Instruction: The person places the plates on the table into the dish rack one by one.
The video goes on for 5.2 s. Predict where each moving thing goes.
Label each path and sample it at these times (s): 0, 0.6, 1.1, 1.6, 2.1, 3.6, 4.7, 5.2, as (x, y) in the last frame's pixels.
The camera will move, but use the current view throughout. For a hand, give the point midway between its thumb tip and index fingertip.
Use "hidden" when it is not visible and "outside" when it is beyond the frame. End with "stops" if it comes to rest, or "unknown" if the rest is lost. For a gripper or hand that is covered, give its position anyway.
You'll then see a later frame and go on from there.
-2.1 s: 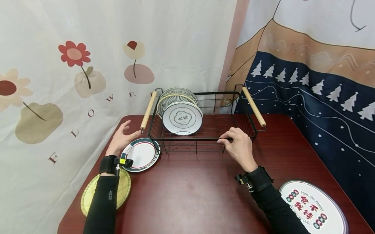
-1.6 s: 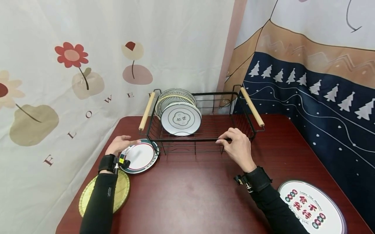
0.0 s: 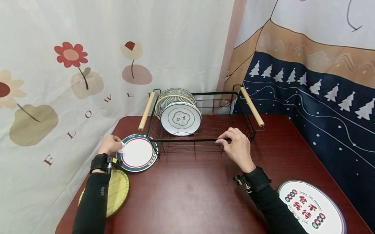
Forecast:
white plate with green and red rim: (138, 153) (132, 144) (123, 133) (113, 121) (112, 108) (157, 106) (171, 111) (176, 115)
left hand: (121, 147) (114, 140) (102, 131) (89, 119) (85, 106) (139, 94) (163, 97) (172, 101)

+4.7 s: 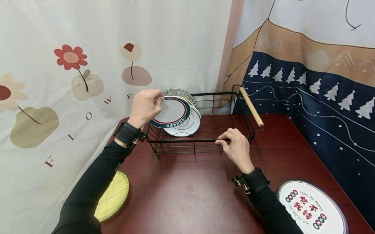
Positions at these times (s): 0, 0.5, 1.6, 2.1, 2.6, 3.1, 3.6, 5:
white plate with green and red rim: (169, 112) (174, 116) (179, 121) (181, 124) stops
left hand: (162, 98) (171, 101) (180, 108) (183, 112) (183, 111) (183, 110) (184, 111) (181, 105)

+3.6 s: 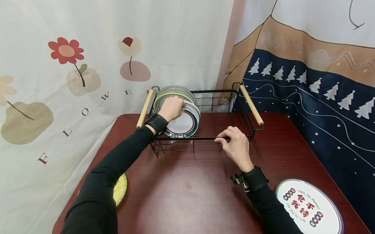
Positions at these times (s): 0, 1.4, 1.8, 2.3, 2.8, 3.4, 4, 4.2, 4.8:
left hand: (184, 108) (181, 103) (180, 112) (183, 124) (185, 136) (183, 139) stops

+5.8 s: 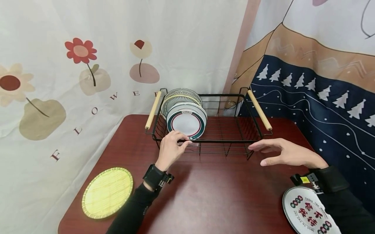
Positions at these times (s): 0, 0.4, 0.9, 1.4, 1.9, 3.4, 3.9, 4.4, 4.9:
white plate with red Chinese characters: (315, 215) (315, 215) (315, 215) (315, 215) (314, 213) (281, 200) (265, 191) (258, 186) (246, 175)
right hand: (259, 155) (270, 164) (284, 178) (293, 191) (297, 194) (283, 179) (275, 172) (272, 166) (264, 156)

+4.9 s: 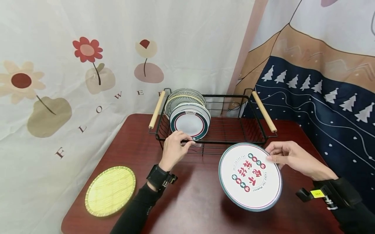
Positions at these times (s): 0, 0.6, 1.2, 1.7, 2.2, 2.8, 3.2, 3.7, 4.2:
white plate with red Chinese characters: (250, 177) (227, 139) (217, 116) (207, 108) (198, 112) (194, 121) (193, 125) (191, 129) (190, 131)
right hand: (268, 158) (251, 128) (240, 106) (228, 96) (211, 98) (200, 106) (197, 110) (194, 114) (192, 116)

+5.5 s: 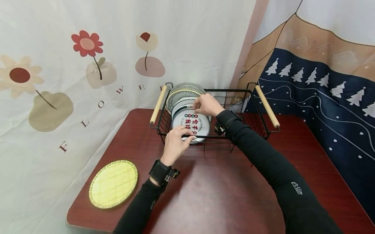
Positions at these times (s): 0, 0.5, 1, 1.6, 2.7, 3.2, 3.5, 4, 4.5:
left hand: (195, 137) (196, 137) (195, 137) (195, 137) (196, 137) (196, 137) (196, 137) (196, 137) (187, 133)
right hand: (195, 111) (194, 112) (196, 109) (205, 103) (235, 127) (243, 137) stops

